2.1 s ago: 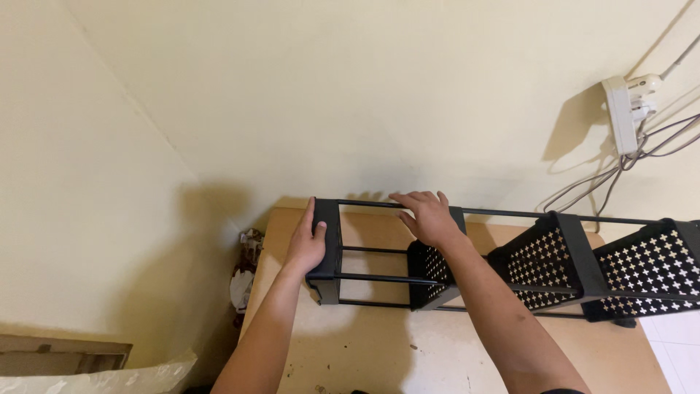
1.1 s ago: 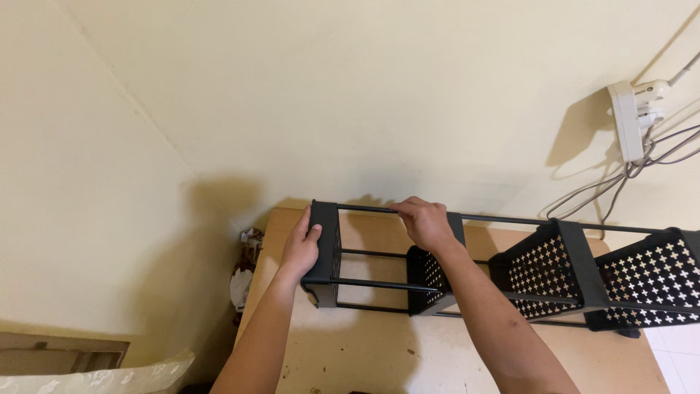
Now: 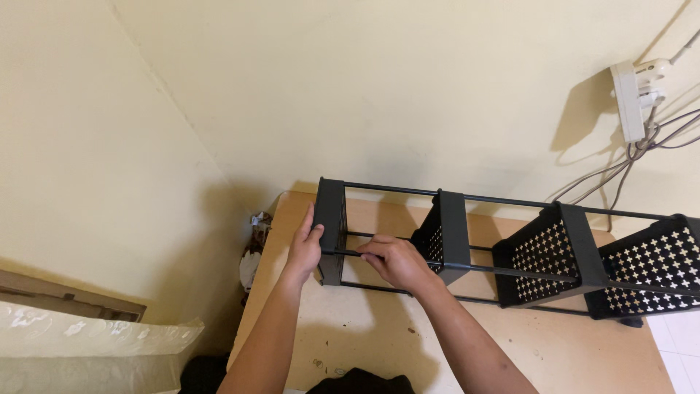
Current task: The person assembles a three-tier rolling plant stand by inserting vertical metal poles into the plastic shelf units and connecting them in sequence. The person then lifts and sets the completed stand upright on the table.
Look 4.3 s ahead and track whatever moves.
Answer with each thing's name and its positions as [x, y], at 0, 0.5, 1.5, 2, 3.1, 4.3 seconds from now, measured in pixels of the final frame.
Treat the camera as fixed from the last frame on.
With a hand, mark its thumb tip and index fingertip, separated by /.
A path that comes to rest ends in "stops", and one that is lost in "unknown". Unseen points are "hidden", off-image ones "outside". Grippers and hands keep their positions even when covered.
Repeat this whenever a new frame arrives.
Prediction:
left hand: [320, 227]/[311, 203] [320, 226]/[315, 203] [318, 211]/[311, 193] [315, 211]/[317, 195] [309, 218]/[313, 210] [309, 179]/[327, 182]
right hand: [365, 257]/[360, 251] [363, 259]/[359, 245] [468, 259]/[454, 248] [456, 259]/[444, 256] [463, 310]/[462, 301] [442, 202]/[439, 203]

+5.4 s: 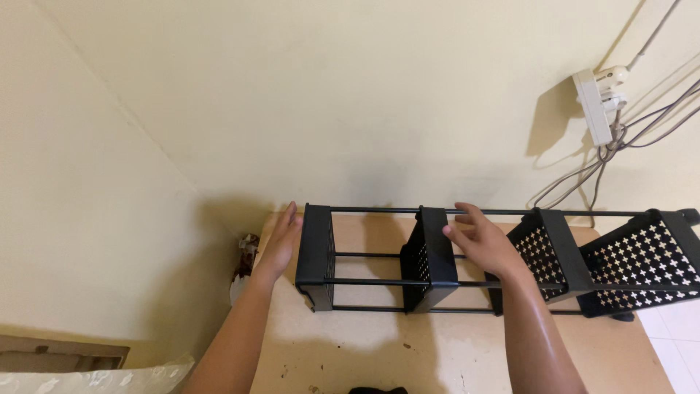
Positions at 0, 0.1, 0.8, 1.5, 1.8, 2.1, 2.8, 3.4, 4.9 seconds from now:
black tiered rolling stand: [481, 262] [481, 262] [478, 254] [478, 255] [478, 257] [478, 257] [468, 245] [451, 222] [436, 256]
left hand: [298, 218]/[293, 205] [293, 231]/[292, 214] [290, 237]/[300, 221] [305, 241]/[305, 218] [311, 239]/[306, 218] [299, 249]/[309, 232] [306, 300]/[299, 300] [313, 273]/[320, 254] [317, 222]/[282, 171]
right hand: [449, 231]/[462, 209] [467, 252]/[465, 252] [446, 271]/[439, 257] [446, 267]/[434, 265] [448, 267]/[440, 260] [424, 283]/[446, 265] [419, 260]/[433, 259] [406, 212]/[420, 207] [558, 226]/[511, 236]

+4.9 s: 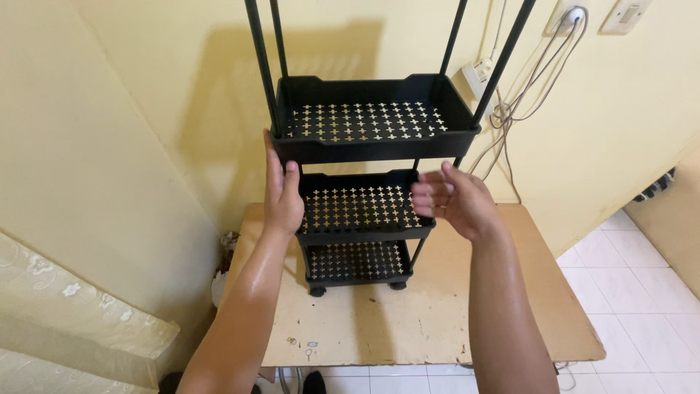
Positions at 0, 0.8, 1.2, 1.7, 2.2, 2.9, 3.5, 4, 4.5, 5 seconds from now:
left hand: [291, 160]/[268, 131] [317, 237]/[292, 221] [313, 218]/[288, 206] [328, 212]/[308, 202] [345, 238]/[332, 225] [303, 208]/[328, 208] [321, 267]/[314, 249] [317, 246]/[304, 233] [313, 229]/[292, 209] [302, 205]/[287, 183]
right hand: [449, 165]/[426, 180] [414, 232]/[430, 212] [406, 263]/[419, 236] [419, 262]/[437, 244] [428, 225]/[428, 216] [414, 255]/[407, 249] [398, 222]/[397, 212] [394, 239]/[399, 229] [367, 253]/[398, 250] [405, 250]/[423, 247]

